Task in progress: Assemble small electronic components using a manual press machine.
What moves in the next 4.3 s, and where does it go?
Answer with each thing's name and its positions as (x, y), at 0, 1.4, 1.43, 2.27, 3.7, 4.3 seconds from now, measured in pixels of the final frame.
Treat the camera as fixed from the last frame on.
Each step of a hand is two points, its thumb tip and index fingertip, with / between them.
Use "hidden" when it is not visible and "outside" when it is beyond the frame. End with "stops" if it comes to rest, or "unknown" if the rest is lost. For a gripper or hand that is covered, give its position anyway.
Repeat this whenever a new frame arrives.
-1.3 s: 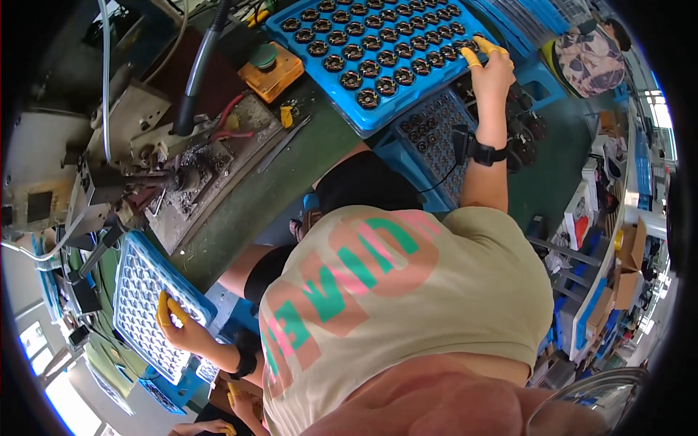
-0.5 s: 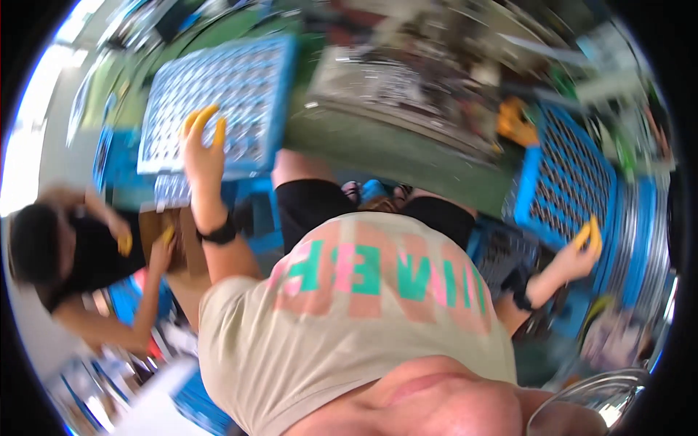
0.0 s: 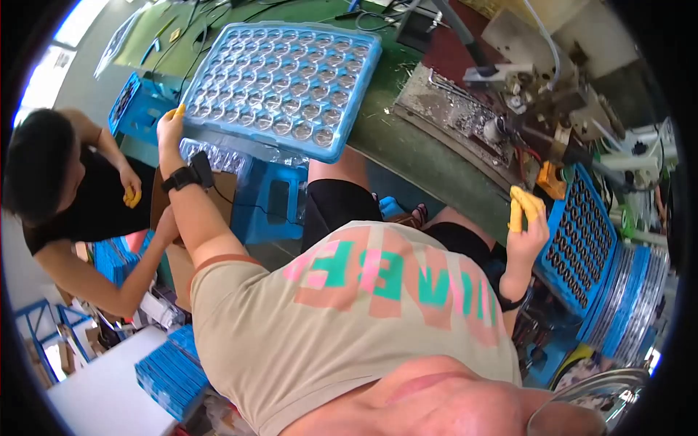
clear plastic tray: (278, 87) (270, 79) (269, 79) (249, 76) (643, 235) (583, 259)
round black electronic component: (503, 126) (494, 121) (495, 121) (589, 294) hidden hidden
left hand: (181, 110)/(179, 112) (214, 95)/(201, 86) (208, 95)/(195, 87) (165, 89)/(158, 94) unknown
right hand: (518, 202)/(522, 193) (484, 140)/(503, 115) (484, 140)/(505, 116) (589, 292)/(597, 292) (584, 333)/(607, 335) (577, 322)/(583, 316)

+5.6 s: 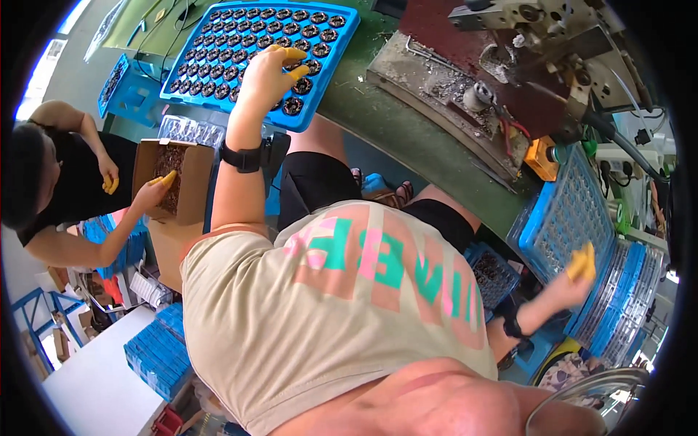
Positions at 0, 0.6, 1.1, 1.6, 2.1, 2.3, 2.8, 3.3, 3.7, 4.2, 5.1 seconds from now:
round black electronic component: (312, 66) (338, 42) (478, 91) stops
round black electronic component: (302, 85) (302, 85) (302, 85) (302, 85) (302, 85) (302, 85) (302, 85) (302, 85) (302, 85) (302, 85) (321, 68)
left hand: (306, 69)/(304, 55) (343, 56)/(338, 32) (481, 106)/(480, 74) (482, 105)/(480, 75) (485, 109)/(486, 76) (482, 112)/(483, 64) (309, 99)/(323, 84) (184, 129)/(170, 119) (179, 174)/(158, 162) (239, 86)/(232, 63) (323, 82)/(319, 59)
right hand: (581, 256)/(588, 249) (477, 177)/(481, 169) (466, 180)/(471, 170) (462, 180)/(467, 170) (464, 181)/(469, 172) (463, 178)/(469, 170) (539, 152)/(564, 144) (540, 152)/(558, 148) (536, 170)/(546, 157) (498, 178)/(509, 163) (494, 172)/(503, 158)

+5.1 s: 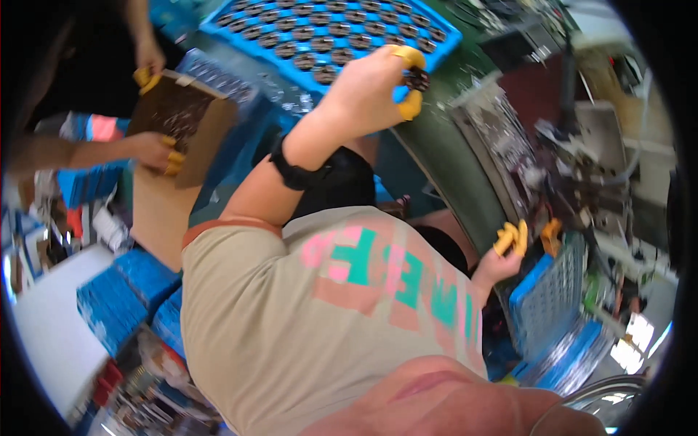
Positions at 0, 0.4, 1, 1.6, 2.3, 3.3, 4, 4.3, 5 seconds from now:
round black electronic component: (546, 179) (546, 179) (546, 179) (553, 176) (553, 176) (549, 248) (556, 240) (556, 244) (555, 247)
round black electronic component: (416, 80) (428, 94) (426, 94) (447, 107) (540, 154) (540, 173) (541, 173) (545, 180) (547, 180)
left hand: (410, 95)/(418, 69) (423, 109)/(437, 81) (425, 111)/(428, 83) (444, 119)/(451, 94) (537, 170)/(541, 143) (535, 187)/(548, 165) (537, 193)/(552, 180) (538, 193)/(553, 183) (524, 191)/(555, 138)
right hand: (511, 231)/(523, 222) (506, 233)/(516, 225) (529, 223)/(537, 217) (531, 170)/(552, 171) (536, 178)/(555, 170) (534, 237)/(555, 244) (545, 229)/(560, 237) (543, 232)/(559, 241) (551, 232)/(566, 239)

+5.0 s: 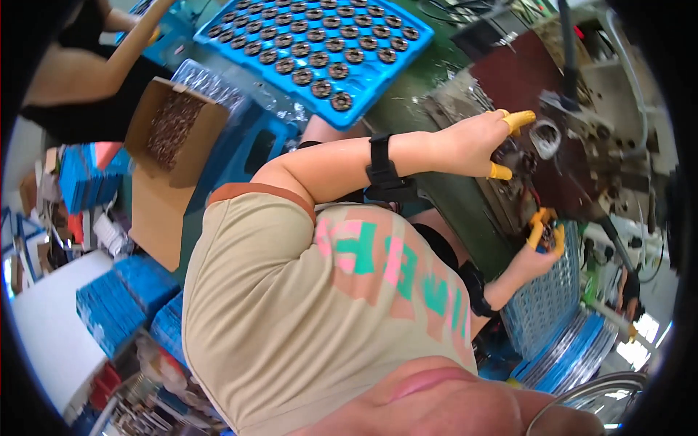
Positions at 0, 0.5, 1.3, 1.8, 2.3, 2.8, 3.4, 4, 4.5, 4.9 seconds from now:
round black electronic component: (526, 163) (526, 163) (526, 163) (526, 163) (526, 163) (526, 163) (526, 163) (526, 163) (535, 178) (505, 223)
round black electronic component: (338, 71) (317, 65) (335, 68) (401, 85) (401, 94) (403, 97) (403, 100) (392, 101) (403, 94) (524, 159)
left hand: (504, 176)/(531, 120) (319, 67)/(320, 55) (343, 78)/(340, 57) (404, 102)/(414, 80) (406, 114)/(411, 85) (412, 118)/(411, 88) (411, 120)/(410, 91) (394, 117)/(398, 88) (409, 111)/(411, 83) (524, 177)/(536, 150)
right hand: (540, 222)/(558, 228) (542, 226)/(560, 231) (569, 244)/(575, 239) (584, 254)/(592, 246) (498, 219)/(506, 208) (495, 219)/(503, 209) (491, 215)/(496, 206) (533, 201)/(545, 190) (520, 180)/(543, 177) (489, 223)/(513, 223)

